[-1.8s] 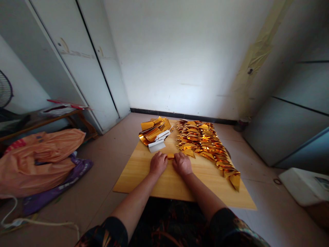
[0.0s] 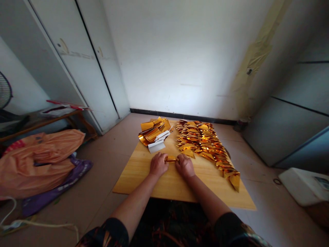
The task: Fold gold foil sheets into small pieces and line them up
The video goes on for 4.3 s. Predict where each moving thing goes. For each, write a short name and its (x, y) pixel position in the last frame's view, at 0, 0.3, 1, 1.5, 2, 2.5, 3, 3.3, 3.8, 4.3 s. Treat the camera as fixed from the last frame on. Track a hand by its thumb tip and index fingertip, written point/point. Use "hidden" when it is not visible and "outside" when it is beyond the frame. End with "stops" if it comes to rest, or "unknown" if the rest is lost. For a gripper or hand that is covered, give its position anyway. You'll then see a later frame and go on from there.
folded gold foil piece: (171, 160) (170, 160) (171, 160) (171, 159) (202, 146) (202, 142) (201, 139) (200, 141) (200, 140) hidden
right hand: (178, 161)/(177, 160) (179, 161)/(177, 160) (180, 161)/(176, 159) (180, 160)/(177, 159) (201, 148)/(199, 147) (202, 144)/(200, 143) (201, 142)/(200, 141) (201, 142)/(199, 143) (200, 142)/(199, 142) (198, 153)/(197, 155)

